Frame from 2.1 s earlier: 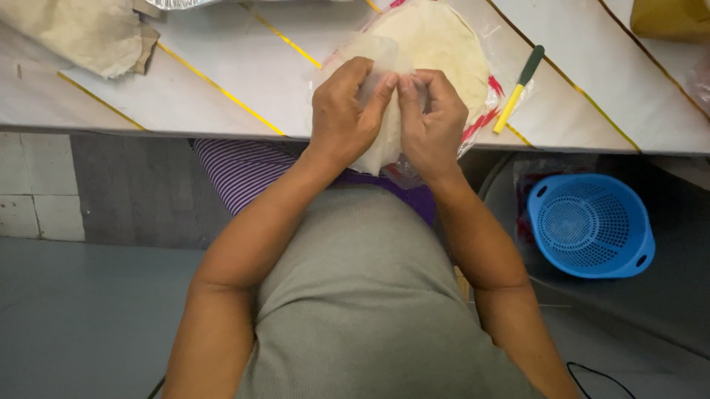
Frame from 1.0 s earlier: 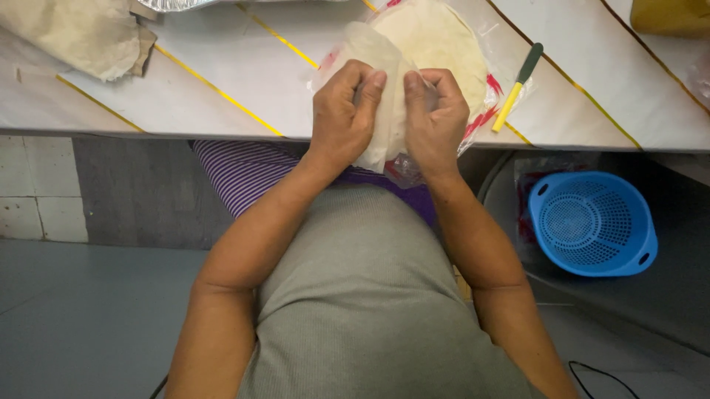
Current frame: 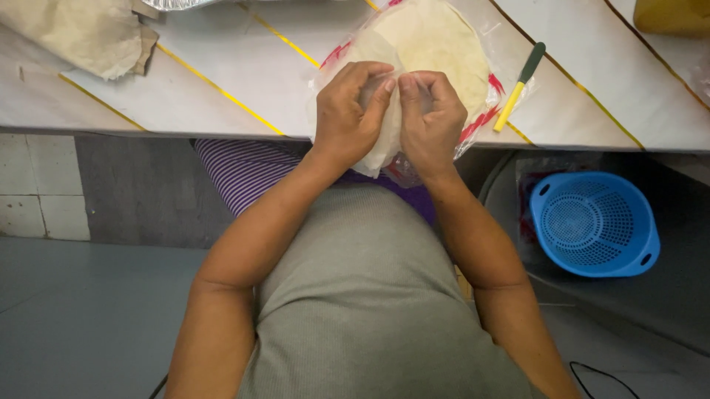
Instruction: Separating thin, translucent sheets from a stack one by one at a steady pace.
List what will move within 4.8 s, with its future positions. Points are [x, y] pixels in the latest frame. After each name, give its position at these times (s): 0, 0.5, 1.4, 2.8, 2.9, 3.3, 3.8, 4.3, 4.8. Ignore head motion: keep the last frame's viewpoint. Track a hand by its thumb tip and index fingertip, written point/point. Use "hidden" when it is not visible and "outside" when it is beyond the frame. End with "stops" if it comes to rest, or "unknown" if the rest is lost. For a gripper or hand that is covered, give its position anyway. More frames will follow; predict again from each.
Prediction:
thin translucent pastry wrapper sheets: [382, 102] [383, 100] [386, 89] [392, 79] [393, 79] [389, 79] [390, 79] [367, 120] [382, 71]
left hand: [388, 82]/[390, 71] [395, 80]/[394, 76] [390, 84]/[375, 80] [383, 84]/[352, 110] [383, 83]/[352, 109] [367, 78]/[345, 102] [368, 73]/[342, 92] [391, 100]/[368, 96] [310, 69]/[298, 50]
right hand: [406, 77]/[404, 83] [410, 76]/[407, 82] [403, 80]/[404, 92] [397, 83]/[406, 76] [395, 85]/[403, 76] [398, 84]/[399, 76] [399, 82]/[404, 71] [386, 112]/[396, 68] [410, 83]/[415, 80]

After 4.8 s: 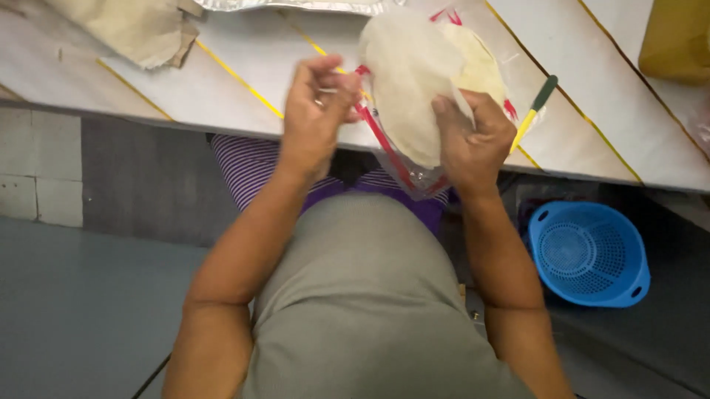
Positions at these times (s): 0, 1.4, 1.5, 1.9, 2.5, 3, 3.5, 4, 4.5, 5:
thin translucent pastry wrapper sheets: [414, 86] [429, 109] [435, 112] [433, 109] [419, 117] [437, 93] [427, 95] [421, 95] [423, 107] [431, 113]
left hand: [352, 78]/[338, 60] [434, 78]/[423, 69] [440, 75]/[431, 68] [440, 82]/[432, 78] [422, 78]/[404, 85] [427, 47]/[414, 61] [412, 45]/[403, 67] [401, 43]/[393, 68] [437, 58]/[420, 71] [443, 58]/[431, 73]
right hand: [439, 100]/[443, 98] [443, 93]/[447, 106] [456, 93]/[459, 108] [463, 81]/[462, 101] [443, 79]/[444, 108] [455, 71]/[456, 95] [459, 75]/[457, 99] [452, 80]/[450, 100] [447, 98]/[446, 95] [466, 74]/[464, 86]

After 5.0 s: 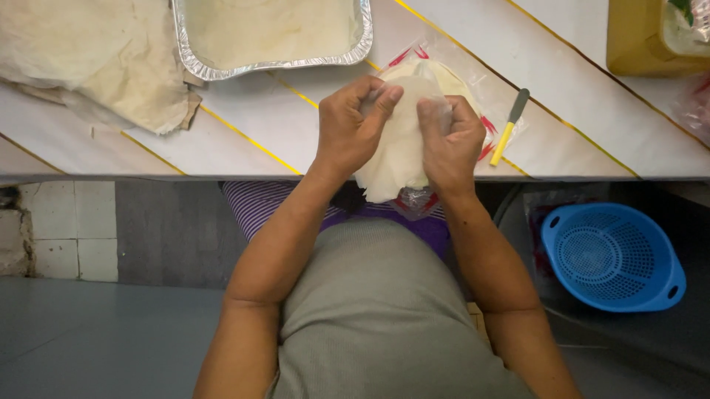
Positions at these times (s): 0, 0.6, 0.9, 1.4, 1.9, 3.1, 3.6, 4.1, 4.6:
thin translucent pastry wrapper sheets: [399, 137] [396, 136] [397, 136] [395, 141] [391, 145] [393, 161] stops
left hand: [398, 89]/[392, 103] [397, 93]/[388, 93] [401, 99]/[390, 100] [394, 103]/[385, 106] [389, 102]/[385, 102] [389, 118]/[379, 123] [389, 120]/[387, 106] [384, 116]/[383, 120] [378, 114]/[378, 121]
right hand: [426, 100]/[427, 110] [416, 104]/[419, 117] [406, 109]/[411, 118] [401, 106]/[409, 104] [399, 114]/[398, 106] [408, 122]/[408, 126] [402, 127]/[398, 127] [410, 127]/[409, 133] [411, 125]/[410, 132]

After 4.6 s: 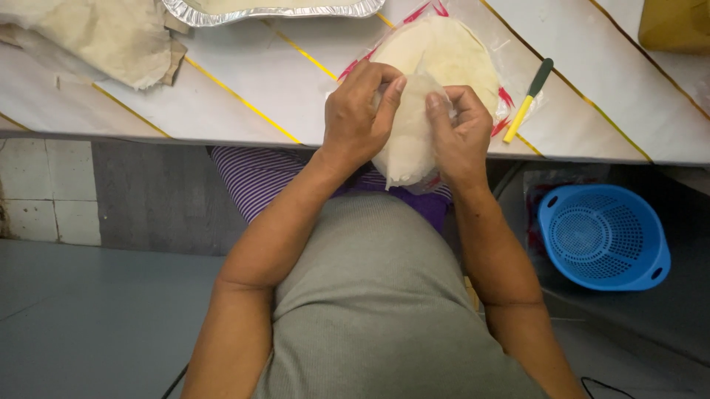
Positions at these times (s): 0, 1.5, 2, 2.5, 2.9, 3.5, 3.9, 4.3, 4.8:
left hand: [398, 79]/[397, 87] [414, 97]/[400, 79] [401, 86]/[400, 92] [394, 83]/[393, 91] [404, 92]/[401, 96] [407, 93]/[400, 83] [398, 90]/[395, 93] [395, 88]/[399, 94] [393, 88]/[394, 101]
right hand: [432, 94]/[429, 102] [419, 90]/[417, 76] [424, 91]/[417, 84] [434, 87]/[425, 90] [419, 80]/[420, 81] [419, 84]/[416, 77] [421, 86]/[418, 82] [426, 85]/[421, 83] [428, 86]/[423, 84]

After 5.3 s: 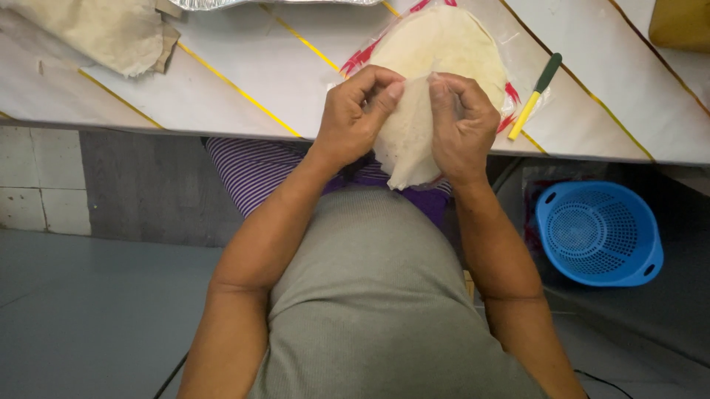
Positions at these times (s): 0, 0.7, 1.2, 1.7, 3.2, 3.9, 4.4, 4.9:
thin translucent pastry wrapper sheets: [409, 131] [413, 133] [411, 132] [410, 132] [410, 128] [420, 107] [416, 109] [410, 108]
left hand: [400, 88]/[404, 89] [407, 86]/[402, 93] [400, 80]/[397, 91] [411, 86]/[401, 99] [390, 77]/[386, 97] [414, 62]/[385, 90] [399, 57]/[388, 75] [394, 57]/[387, 72]
right hand: [436, 83]/[431, 77] [428, 85]/[426, 84] [432, 81]/[428, 85] [425, 89]/[421, 87] [431, 92]/[429, 100] [431, 96]/[439, 86] [442, 85]/[444, 101] [443, 84]/[445, 98]

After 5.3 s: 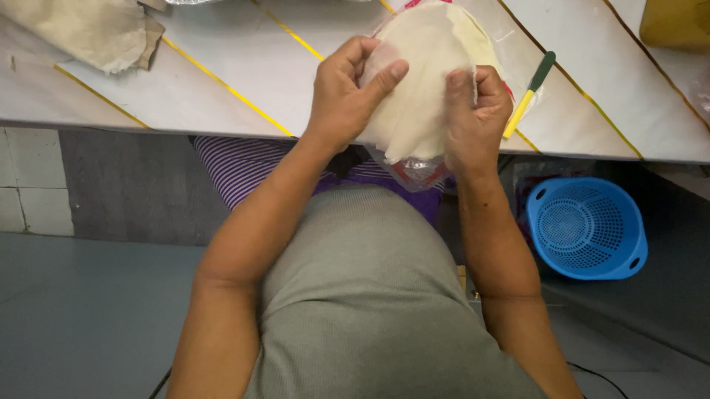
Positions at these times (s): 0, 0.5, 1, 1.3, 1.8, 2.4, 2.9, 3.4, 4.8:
thin translucent pastry wrapper sheets: [416, 84] [428, 83] [437, 84] [435, 83] [431, 85] [426, 89] [431, 102] [441, 118] [416, 98]
left hand: [403, 64]/[389, 60] [407, 51]/[389, 75] [410, 54]/[396, 68] [404, 54]/[388, 68] [395, 56]/[383, 68] [394, 55]/[377, 72] [435, 51]/[414, 64] [461, 80]/[447, 86] [411, 44]/[395, 56]
right hand: [456, 71]/[453, 86] [451, 88]/[463, 87] [490, 70]/[482, 88] [488, 69]/[481, 88] [488, 70]/[482, 94] [477, 77]/[475, 91] [480, 96]/[479, 111] [462, 97]/[478, 81] [439, 102]/[440, 101]

